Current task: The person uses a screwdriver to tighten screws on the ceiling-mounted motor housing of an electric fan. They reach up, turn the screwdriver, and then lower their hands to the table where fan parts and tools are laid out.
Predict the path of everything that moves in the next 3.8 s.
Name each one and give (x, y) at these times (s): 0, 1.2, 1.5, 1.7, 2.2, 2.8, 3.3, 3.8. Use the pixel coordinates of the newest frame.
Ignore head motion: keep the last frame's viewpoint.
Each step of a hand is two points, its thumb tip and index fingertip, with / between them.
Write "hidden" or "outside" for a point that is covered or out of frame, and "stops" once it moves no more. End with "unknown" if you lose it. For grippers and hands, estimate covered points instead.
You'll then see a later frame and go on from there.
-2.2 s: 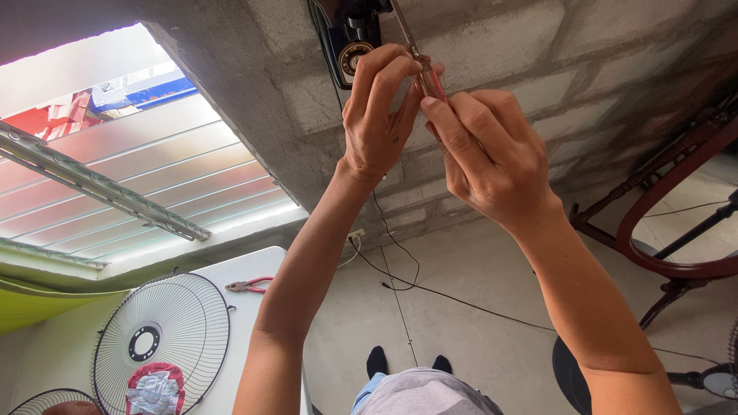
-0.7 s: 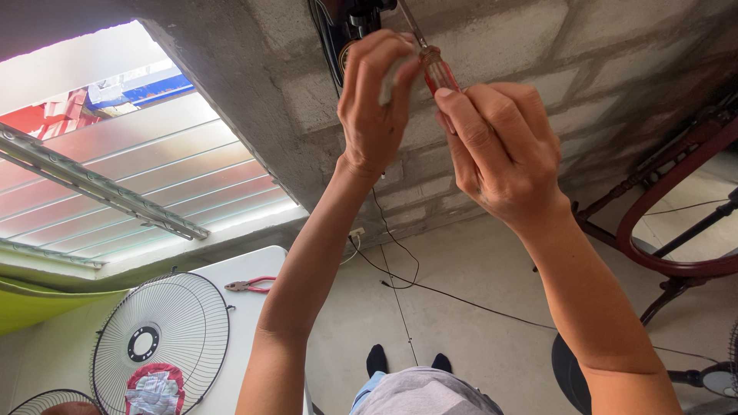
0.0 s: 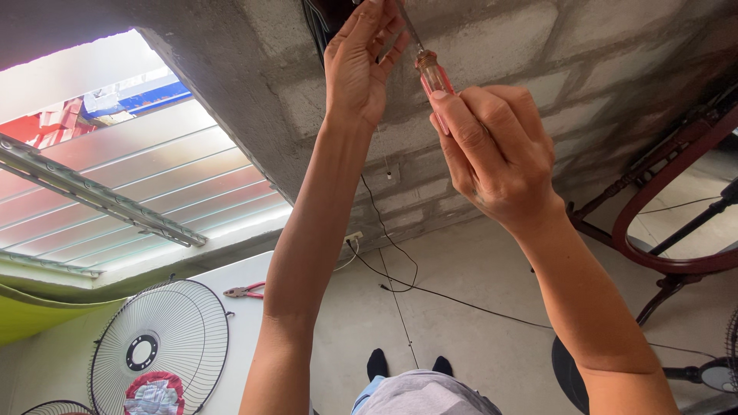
red-handled screwdriver: (422, 53) (422, 52) (422, 53) (411, 56) (415, 49) (427, 45) stops
right hand: (433, 107)/(433, 91) (432, 110)/(431, 95) (435, 109)/(433, 94) (426, 115)/(405, 100) (417, 103)/(410, 85) (438, 97)/(448, 73) (446, 91)/(453, 68) (444, 93)/(454, 70)

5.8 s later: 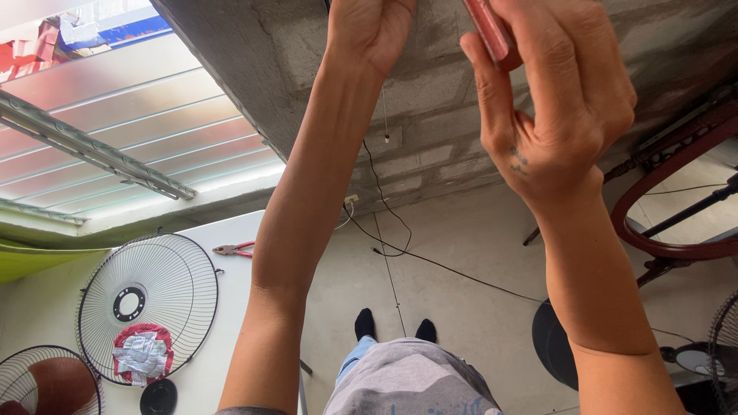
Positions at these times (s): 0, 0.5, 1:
red-handled screwdriver: (479, 9) outside outside
right hand: (473, 37)/outside (450, 24)/outside (438, 5)/outside

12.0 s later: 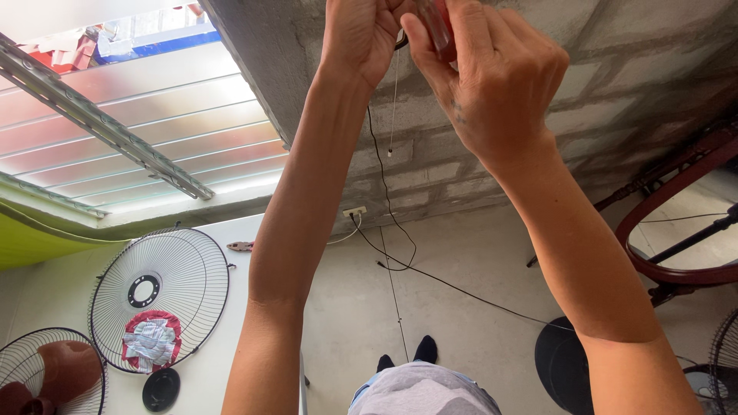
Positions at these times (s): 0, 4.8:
red-handled screwdriver: (435, 12) (422, 180)
left hand: outside (297, 160)/(298, 169)
right hand: (410, 22)/outside (414, 172)/(409, 166)

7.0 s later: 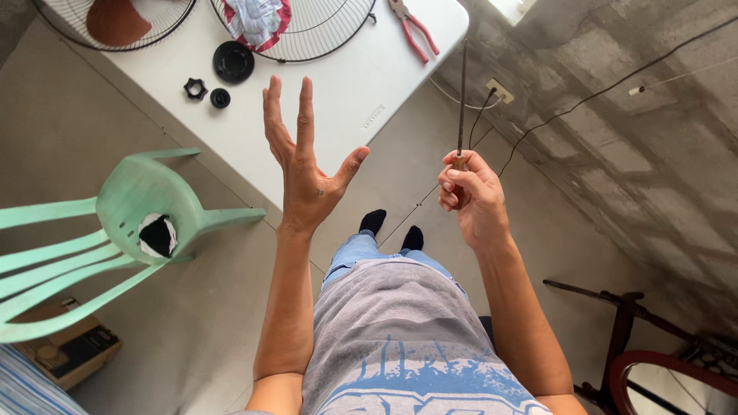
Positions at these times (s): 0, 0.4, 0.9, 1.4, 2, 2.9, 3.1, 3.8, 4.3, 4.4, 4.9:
red-handled screwdriver: (460, 136) (438, 126) (432, 110) (417, 106) (392, 77) (367, 49) (364, 50) (377, 26) (375, 9) (371, 6) outside
left hand: (374, 153)/(307, 89) (363, 157)/(285, 101) (375, 152)/(294, 117) (369, 154)/(287, 127) (345, 116)/(262, 84) (325, 92)/(246, 56) (320, 92)/(240, 56) (320, 89)/(235, 56) (319, 74)/(234, 46) (316, 71)/(230, 44) (310, 61)/(229, 37)
right hand: (452, 172)/(450, 163) (432, 157)/(435, 156) (434, 139)/(436, 140) (420, 133)/(423, 135) (396, 105)/(399, 107) (369, 77)/(373, 80) (367, 76)/(370, 82) (377, 55)/(370, 48) (388, 37)/(369, 19) (385, 33)/(366, 16) (373, 21)/(358, 8)

